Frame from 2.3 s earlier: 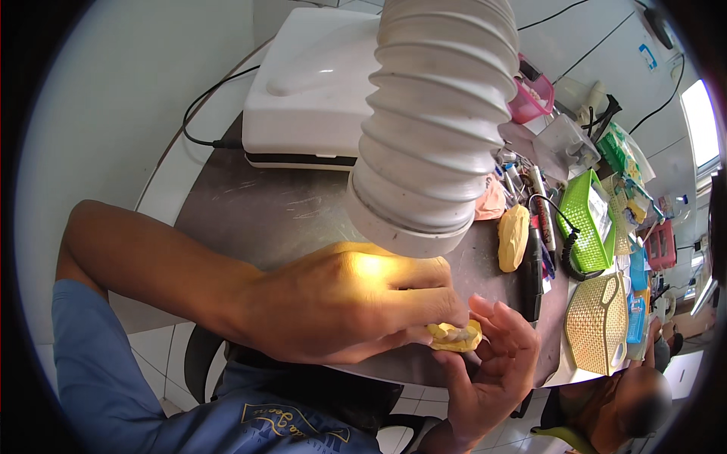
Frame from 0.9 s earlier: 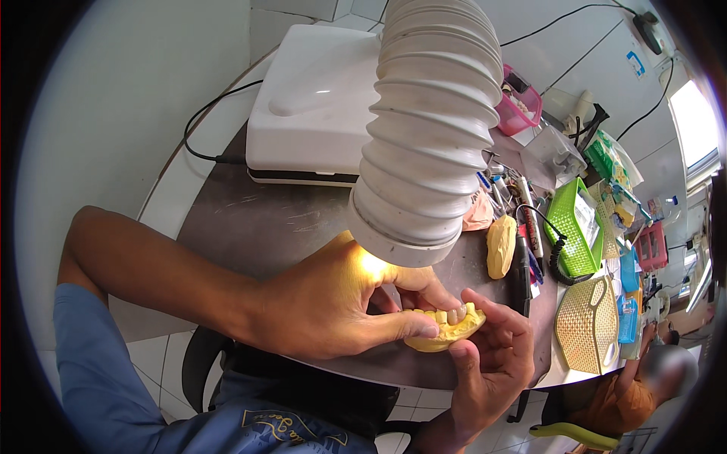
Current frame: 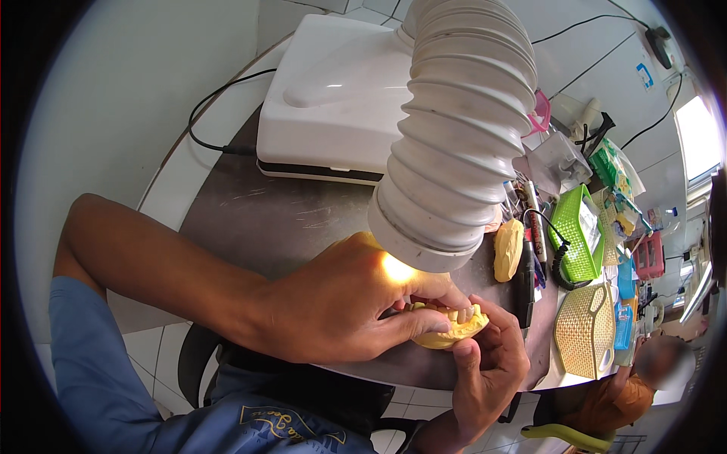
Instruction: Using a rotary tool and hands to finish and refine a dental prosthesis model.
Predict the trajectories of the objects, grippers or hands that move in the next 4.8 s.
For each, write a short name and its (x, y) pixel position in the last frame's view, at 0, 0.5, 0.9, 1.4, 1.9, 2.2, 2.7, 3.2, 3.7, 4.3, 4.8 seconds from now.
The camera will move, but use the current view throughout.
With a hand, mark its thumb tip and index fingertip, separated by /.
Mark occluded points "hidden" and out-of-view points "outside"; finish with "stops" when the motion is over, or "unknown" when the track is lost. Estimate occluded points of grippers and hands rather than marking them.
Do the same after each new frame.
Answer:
yellow plaster dental arch model: (451, 328) (458, 327) (466, 306) (464, 303) (466, 317) (474, 325) (483, 313) (479, 317) (460, 323) (455, 326) (452, 329)
small tooth-coloured dental bridge: (458, 316) (457, 316) (458, 303) (452, 303) (470, 299) (479, 296) (471, 287) (465, 297) (439, 314) (432, 319) (431, 320)
left hand: (445, 325)/(454, 307) (450, 333)/(453, 306) (453, 335)/(445, 295) (459, 338)/(447, 298) (445, 310)/(448, 276) (447, 310)/(463, 268) (454, 308)/(474, 271) (448, 322)/(460, 294) (444, 307)/(438, 283) (438, 314)/(436, 286) (442, 315)/(432, 292)
right hand: (463, 340)/(480, 299) (467, 339)/(499, 294) (439, 343)/(489, 288) (436, 341)/(481, 281) (488, 348)/(486, 280) (519, 322)/(480, 279) (496, 354)/(492, 280) (493, 347)/(496, 284) (491, 349)/(492, 285) (464, 358)/(491, 288) (461, 361)/(490, 289)

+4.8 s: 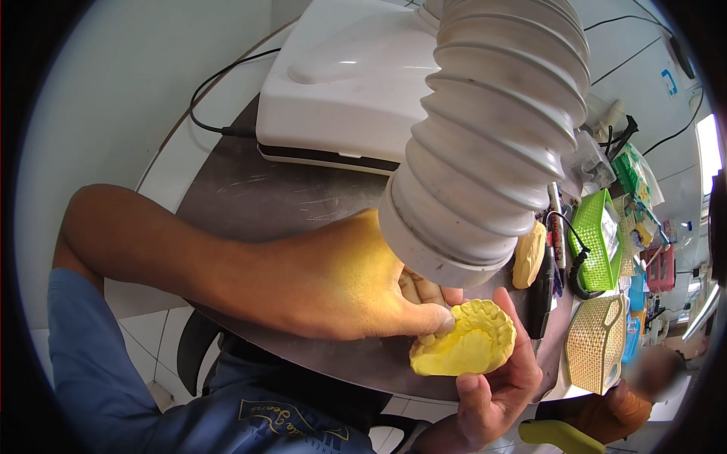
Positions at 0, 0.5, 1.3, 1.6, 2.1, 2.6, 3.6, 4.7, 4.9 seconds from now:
yellow plaster dental arch model: (465, 339) (463, 341) (464, 341) (465, 340) (470, 338) (473, 339) (466, 341) (487, 338) (480, 323)
left hand: (456, 325)/(446, 298) (453, 323)/(447, 295) (448, 322)/(435, 307) (448, 321)/(440, 302) (454, 315)/(451, 288) (453, 321)/(444, 300) (427, 356)/(441, 325) (460, 362)/(459, 316) (471, 338)/(471, 315)
right hand: (471, 375)/(507, 295) (459, 377)/(508, 296) (462, 376)/(509, 296) (464, 375)/(509, 295) (468, 373)/(516, 296) (472, 373)/(519, 298) (458, 377)/(515, 314) (460, 373)/(525, 337) (455, 354)/(520, 322)

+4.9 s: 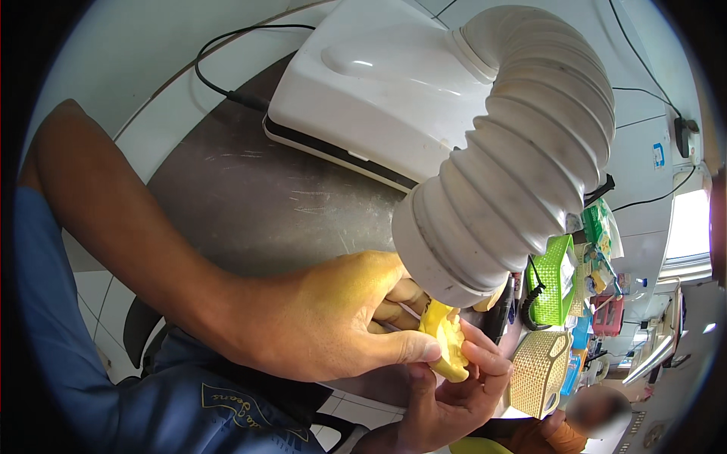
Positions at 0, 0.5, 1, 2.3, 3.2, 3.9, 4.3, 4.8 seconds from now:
yellow plaster dental arch model: (444, 339) (403, 325) (418, 338) (415, 348) (416, 344) (412, 338) stops
left hand: (439, 353)/(436, 331) (414, 342)/(408, 308) (429, 316)/(419, 284) (413, 342)/(411, 273) (414, 337)/(421, 267) (406, 329)/(416, 276) (412, 333)/(418, 275) (413, 327)/(414, 285)
right hand: (417, 365)/(478, 343) (505, 315)/(519, 310) (481, 347)/(502, 336) (423, 310)/(419, 296) (432, 302)/(422, 295) (429, 303)/(418, 290) (428, 305)/(418, 293) (431, 305)/(424, 292)

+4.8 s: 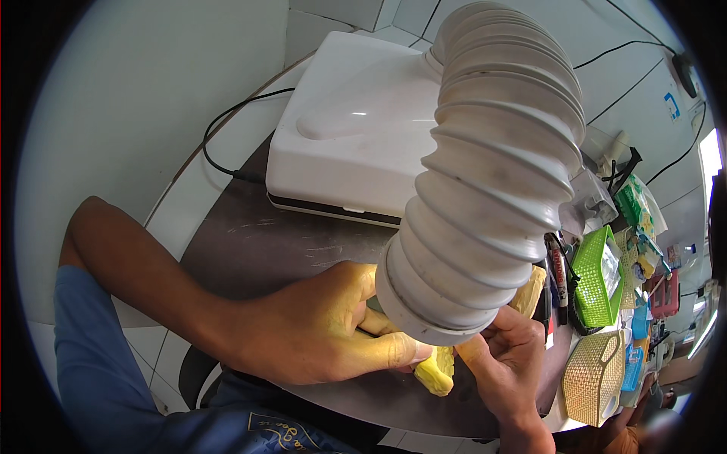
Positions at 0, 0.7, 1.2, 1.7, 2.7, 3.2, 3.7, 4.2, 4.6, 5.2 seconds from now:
yellow plaster dental arch model: (435, 367) (435, 366) (440, 360) (439, 361) (438, 365) (438, 363) (428, 359) (427, 361) (430, 362) (421, 356)
left hand: (432, 358)/(436, 316) (426, 356)/(436, 314) (430, 338)/(435, 300) (428, 341)/(435, 292) (432, 357)/(439, 300) (435, 348)/(437, 299) (421, 341)/(443, 304) (416, 345)/(435, 306) (421, 353)/(436, 296) (414, 352)/(428, 309)
right hand: (461, 332)/(454, 319) (462, 326)/(455, 314) (471, 338)/(472, 334) (474, 339)/(471, 336) (452, 328)/(447, 324) (459, 321)/(447, 325) unknown

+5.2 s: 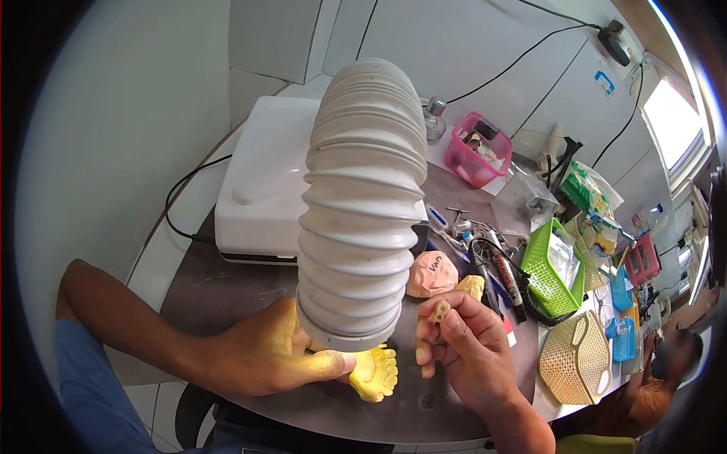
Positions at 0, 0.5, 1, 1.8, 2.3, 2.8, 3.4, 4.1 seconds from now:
small tooth-coloured dental bridge: (440, 311) (458, 310) hidden hidden hidden hidden hidden hidden
left hand: (360, 366)/(372, 329) (360, 367)/(370, 328) (364, 362)/(377, 323) (370, 362)/(379, 327) (372, 366)/(382, 331) (361, 363)/(380, 338) (361, 353)/(373, 328) (357, 334)/(374, 338)
right hand: (447, 312)/(420, 311) (470, 308)/(430, 306) (411, 336)/(403, 332) (405, 341)/(400, 335) (404, 341)/(401, 338) (403, 341)/(399, 340) (416, 333)/(414, 327) (411, 354)/(398, 337)

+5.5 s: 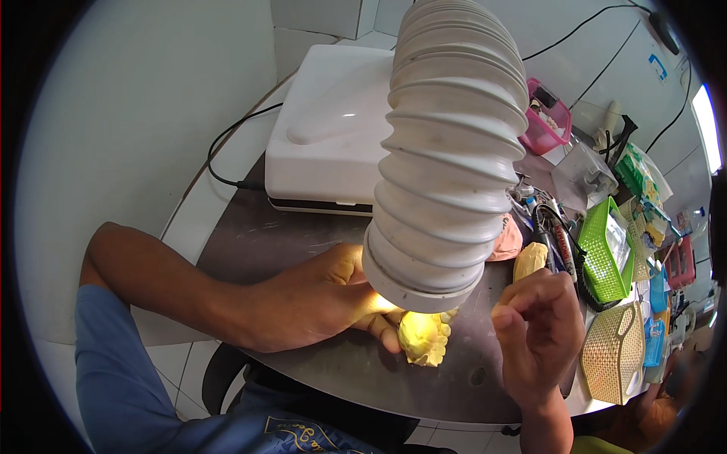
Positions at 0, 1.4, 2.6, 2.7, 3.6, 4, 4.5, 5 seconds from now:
yellow plaster dental arch model: (424, 334) (437, 340) (439, 341) (439, 342) (442, 342) (441, 341) (445, 339) (442, 346)
left hand: (419, 299)/(434, 301) (436, 323)/(441, 291) (438, 325)/(443, 279) (436, 326)/(443, 278) (435, 335)/(439, 270) (431, 332)/(445, 283) (432, 321)/(448, 292) (436, 329)/(438, 299)
right hand: (491, 313)/(509, 299) (464, 309)/(464, 308) (467, 310)/(466, 305) (466, 310)/(465, 304) (460, 313)/(461, 304) (460, 314)/(462, 308) (471, 302)/(468, 304) (462, 310)/(465, 313)

